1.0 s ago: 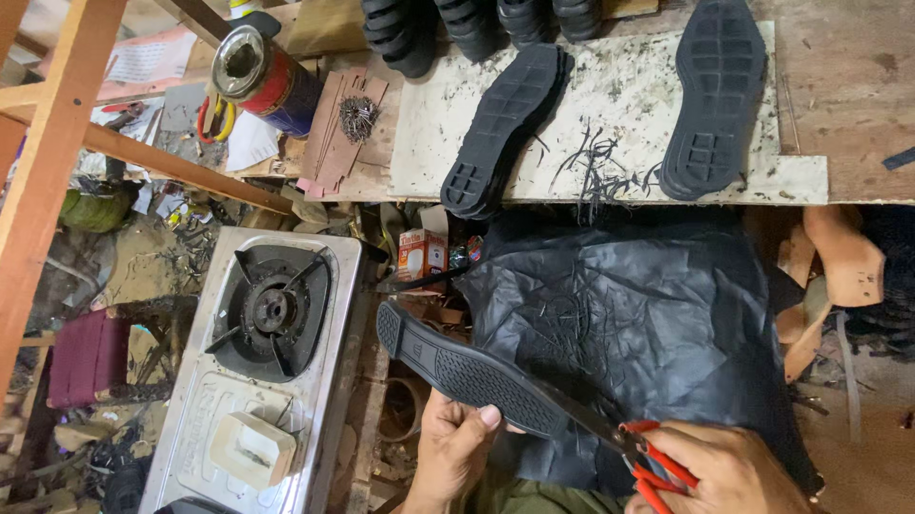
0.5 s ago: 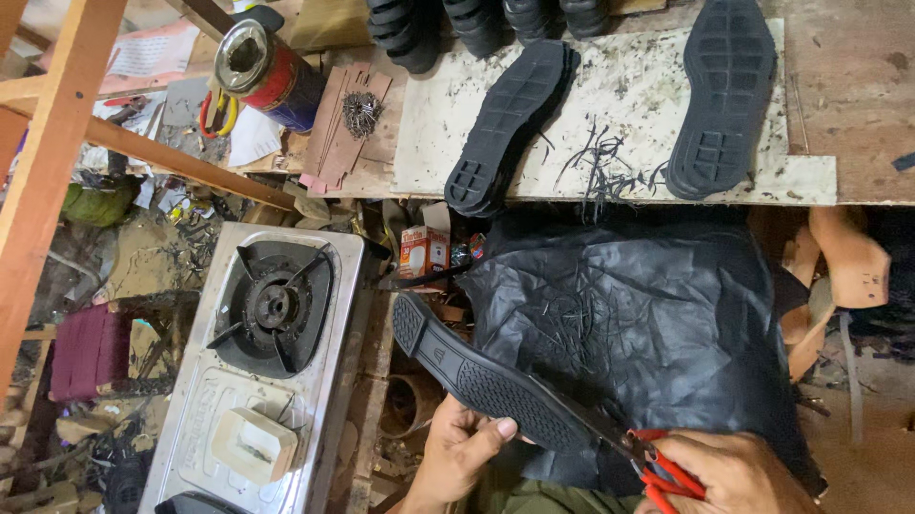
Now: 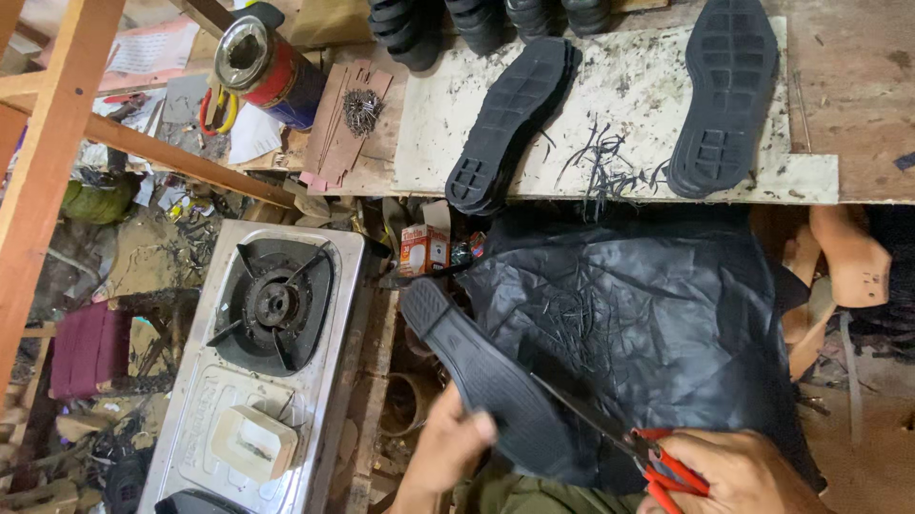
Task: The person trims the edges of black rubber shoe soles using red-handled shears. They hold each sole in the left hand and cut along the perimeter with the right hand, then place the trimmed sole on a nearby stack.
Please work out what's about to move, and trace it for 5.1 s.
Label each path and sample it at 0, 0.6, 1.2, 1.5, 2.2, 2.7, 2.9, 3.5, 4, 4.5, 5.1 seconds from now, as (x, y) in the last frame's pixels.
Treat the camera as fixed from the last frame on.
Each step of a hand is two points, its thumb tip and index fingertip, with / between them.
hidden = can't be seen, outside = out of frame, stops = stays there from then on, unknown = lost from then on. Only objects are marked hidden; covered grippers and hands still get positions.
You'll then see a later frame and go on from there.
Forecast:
black rubber shoe sole: (493, 383) (487, 373) (500, 388) (503, 391) (505, 402) (538, 416) (540, 415) (549, 418) (527, 411) (529, 441) (506, 475)
red-handled shears: (636, 448) (618, 444) (599, 440) (603, 449) (596, 450) (589, 441) (589, 440) (598, 432) (607, 428) (601, 435) (656, 476)
left hand: (492, 419)/(496, 373) (501, 403)/(500, 359) (503, 395)/(489, 357) (501, 397)/(490, 353) (493, 386)/(504, 357) (535, 414)/(535, 364) (535, 413)/(534, 364) (544, 417)/(543, 373) (469, 363)/(492, 329) (500, 422)/(522, 392) (490, 482)/(510, 433)
right hand: (657, 509)/(642, 448) (631, 499)/(622, 445) (612, 500)/(610, 433) (613, 501)/(609, 441) (599, 503)/(596, 462) (585, 478)/(593, 428) (586, 482)/(585, 440) (602, 476)/(601, 434) (593, 475)/(607, 442) (587, 498)/(606, 411) (696, 511)/(685, 461)

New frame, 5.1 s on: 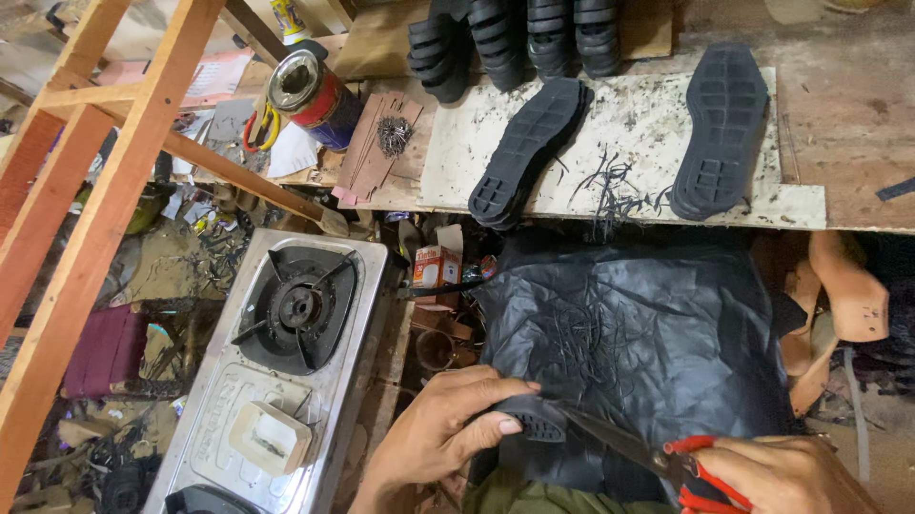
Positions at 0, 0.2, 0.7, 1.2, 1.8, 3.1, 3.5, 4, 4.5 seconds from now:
black rubber shoe sole: (529, 421) (536, 421) (550, 433) (552, 445) (491, 362) (643, 177) (792, 71) (774, 69) (750, 102)
red-handled shears: (662, 464) (664, 460) (660, 472) (670, 479) (646, 419) (661, 387) (670, 378) (656, 373) (647, 372)
left hand: (516, 423)/(532, 389) (522, 421)/(537, 389) (545, 443)/(545, 415) (547, 460)/(569, 371) (479, 355)/(509, 297) (683, 197)/(608, 166) (819, 159)/(787, 127) (777, 152)/(758, 130) (566, 150)/(538, 129)
right hand: (699, 495)/(689, 451) (688, 496)/(676, 446) outside/(691, 473) outside/(698, 482) (655, 477)/(659, 430) (656, 420)/(678, 395) (668, 403)/(690, 368) (665, 405)/(682, 373) (654, 404)/(669, 374)

